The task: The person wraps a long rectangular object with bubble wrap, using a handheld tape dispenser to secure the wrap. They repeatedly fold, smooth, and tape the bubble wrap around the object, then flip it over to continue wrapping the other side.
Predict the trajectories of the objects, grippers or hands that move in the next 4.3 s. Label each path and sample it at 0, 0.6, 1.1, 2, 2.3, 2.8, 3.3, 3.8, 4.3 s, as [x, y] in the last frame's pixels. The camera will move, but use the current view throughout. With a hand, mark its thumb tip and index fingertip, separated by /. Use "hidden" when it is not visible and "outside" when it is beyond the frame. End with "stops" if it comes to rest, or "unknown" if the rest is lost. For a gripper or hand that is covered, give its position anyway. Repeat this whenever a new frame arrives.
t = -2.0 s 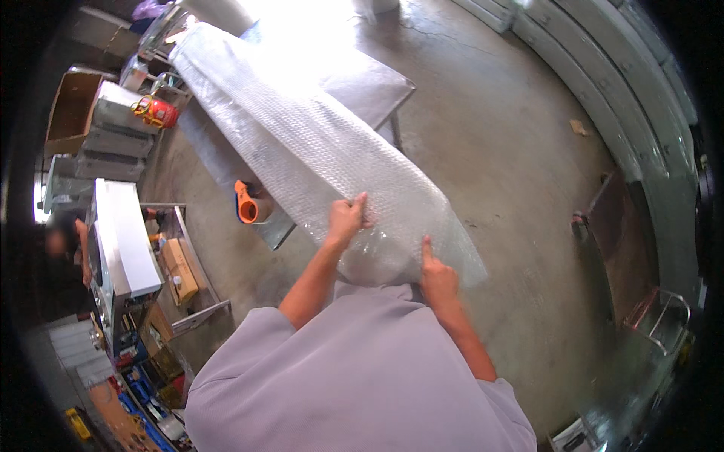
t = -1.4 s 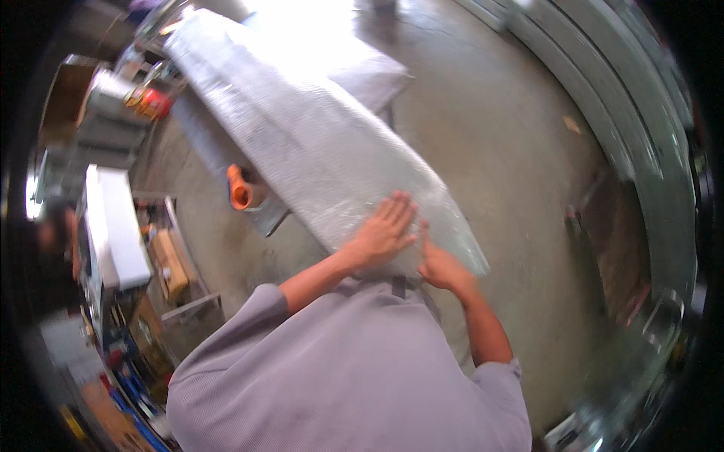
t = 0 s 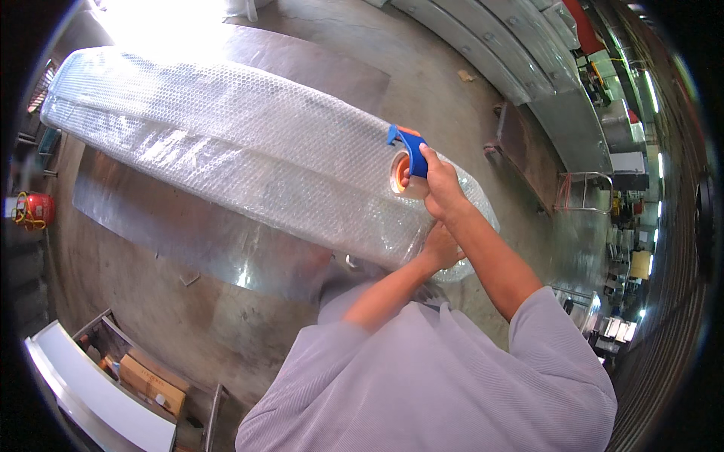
orange and blue tape dispenser: [408, 162] [407, 202] [394, 263] [324, 310] [377, 255] [343, 310] [158, 187] [159, 81] [171, 97]
left hand: [468, 244]/[468, 231] [470, 252]/[461, 222] [470, 249]/[463, 216] [465, 244]/[461, 215] [430, 293]/[431, 268] [238, 313]/[228, 296] [126, 247]/[127, 232] [109, 109]/[121, 99] [173, 72]/[196, 72]
right hand: [421, 144]/[403, 160] [413, 179]/[399, 200] [399, 237]/[390, 263] [325, 285]/[321, 302] [411, 240]/[382, 255] [359, 299]/[348, 307] [162, 174]/[166, 192] [166, 69]/[158, 88] [176, 78]/[173, 95]

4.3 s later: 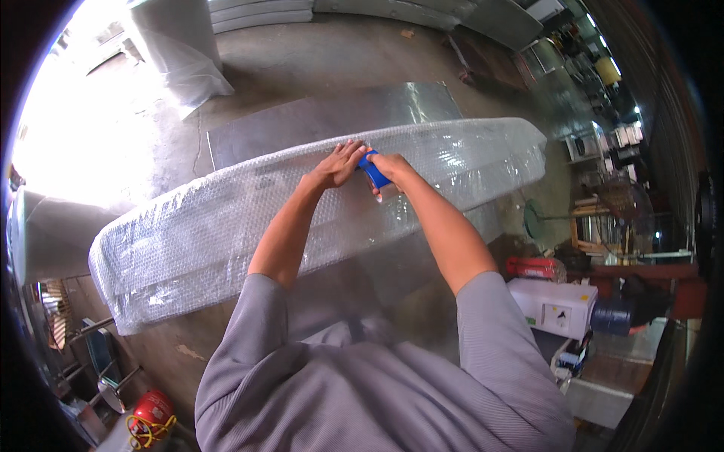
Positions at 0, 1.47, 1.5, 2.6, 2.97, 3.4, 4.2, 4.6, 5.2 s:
orange and blue tape dispenser: [377, 174] [413, 292] [410, 291] [275, 285] [282, 291] [284, 313] [424, 327] [483, 291] [488, 218]
left hand: [360, 155]/[363, 146] [392, 246]/[377, 225] [387, 250]/[374, 236] [238, 178]/[234, 156] [277, 222]/[264, 185] [283, 278]/[270, 232] [411, 297]/[405, 291] [479, 262]/[472, 271] [480, 159]/[472, 170]
right hand: [369, 157]/[370, 172] [418, 288]/[411, 295] [413, 292]/[408, 296] [273, 290]/[289, 298] [280, 298]/[292, 302] [286, 306]/[290, 314] [429, 335]/[426, 328] [489, 300]/[482, 296] [495, 221]/[487, 225]

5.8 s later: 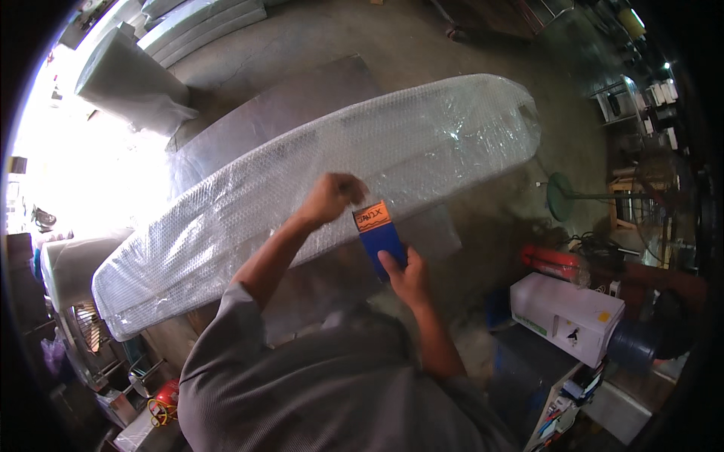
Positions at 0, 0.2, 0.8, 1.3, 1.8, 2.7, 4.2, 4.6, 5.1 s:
orange and blue tape dispenser: [380, 238] [380, 248] [382, 260] [386, 280] [489, 297] [565, 133] [488, 95] [499, 117] [531, 166]
left hand: [355, 184]/[357, 184] [326, 131]/[326, 127] [372, 196]/[357, 154] [378, 228]/[367, 181] [413, 184]/[399, 143] [506, 137]/[480, 108] [452, 92]/[443, 76] [457, 91]/[447, 75] [498, 120]/[483, 94]
right hand: [382, 258]/[392, 250] [379, 253]/[388, 254] [383, 269]/[390, 275] [397, 265]/[392, 277] [496, 295]/[484, 300] [565, 140]/[562, 141] [485, 85]/[484, 103] [494, 103]/[496, 120] [526, 152]/[531, 172]

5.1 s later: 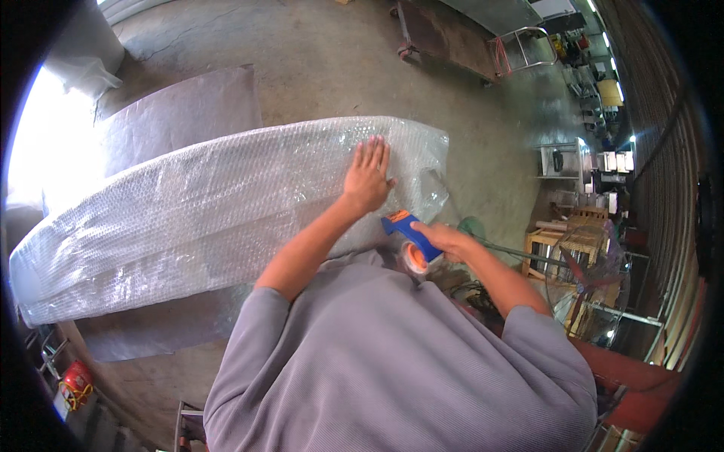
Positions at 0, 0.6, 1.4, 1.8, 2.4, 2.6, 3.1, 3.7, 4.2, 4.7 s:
orange and blue tape dispenser: [412, 241] [402, 184] [256, 184] stops
bubble wrap sheet: [238, 212] [238, 212] [238, 212] [282, 194] [261, 188] [260, 191] [271, 190] [287, 201] [294, 192] [299, 185]
left hand: [389, 174]/[381, 140] [391, 196]/[385, 160] [386, 214]/[373, 175] [429, 203]/[421, 189] [455, 220]/[445, 220] [468, 234]/[459, 233] [457, 195]/[460, 185] [440, 176]/[435, 164] [448, 165]/[445, 155] [424, 180]/[412, 173]
right hand: [412, 222]/[413, 244] [394, 184]/[413, 171] [407, 93]/[404, 96] [428, 149]/[419, 170] [398, 152]/[384, 158] [394, 156]/[387, 155] [424, 160]/[416, 156] [456, 161]/[444, 165] [434, 141]/[419, 157] [430, 140]/[422, 145]

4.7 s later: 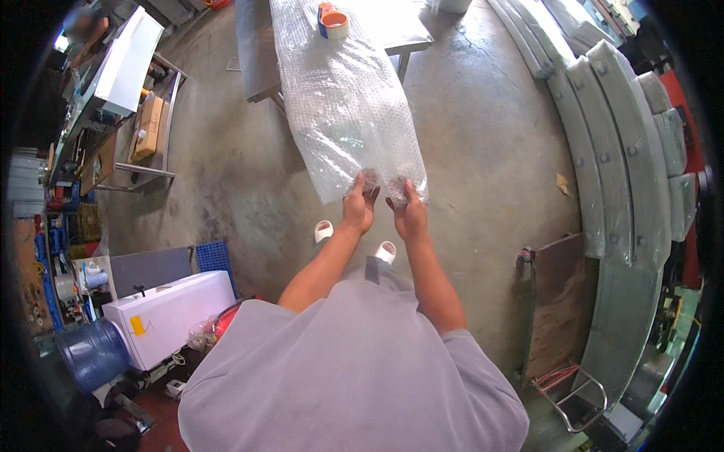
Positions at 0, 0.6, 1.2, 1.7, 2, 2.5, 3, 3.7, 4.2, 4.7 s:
bubble wrap sheet: [347, 96] [345, 91] [348, 94] [347, 93] [350, 97] [312, 100] [293, 97] [301, 88] [307, 68] [320, 72]
left hand: [358, 175]/[367, 173] [364, 180]/[372, 177] [329, 168]/[323, 156] [355, 166]/[354, 152] [358, 189]/[354, 166] [322, 191]/[322, 177] unknown
right hand: [409, 182]/[401, 178] [396, 174]/[392, 172] [419, 178]/[416, 174] [420, 181]/[414, 178] [412, 186]/[404, 181] [434, 182]/[431, 175] [371, 139]/[381, 122] [348, 140]/[362, 127] [338, 145]/[358, 127] [324, 149]/[348, 134]

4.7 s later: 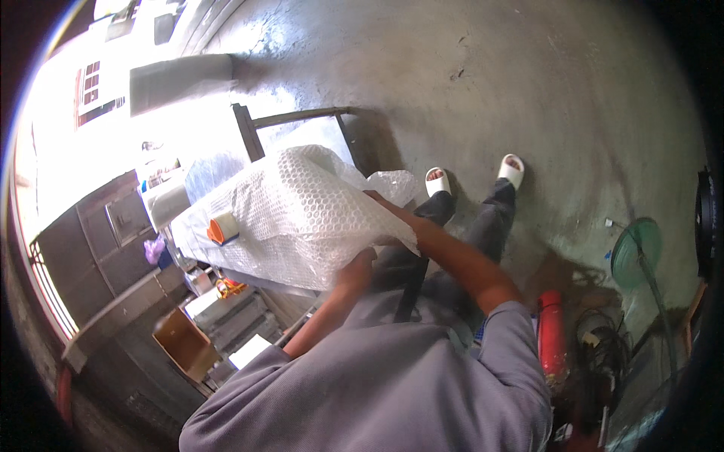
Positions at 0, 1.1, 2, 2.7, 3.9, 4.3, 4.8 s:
bubble wrap sheet: [294, 215] [319, 211] [322, 210] [338, 206] [317, 203] [325, 212] [316, 213]
left hand: [371, 260]/[368, 253] [360, 204]/[371, 196] [311, 274]/[304, 195] [354, 229]/[352, 181] [344, 233]/[350, 200] [344, 244]/[353, 203] [341, 242]/[352, 198]
right hand: [363, 244]/[345, 213] [328, 239]/[318, 210] [332, 248]/[332, 211] [410, 217]/[418, 209] [366, 228]/[368, 213] [414, 190]/[413, 197] [413, 182]/[414, 197]

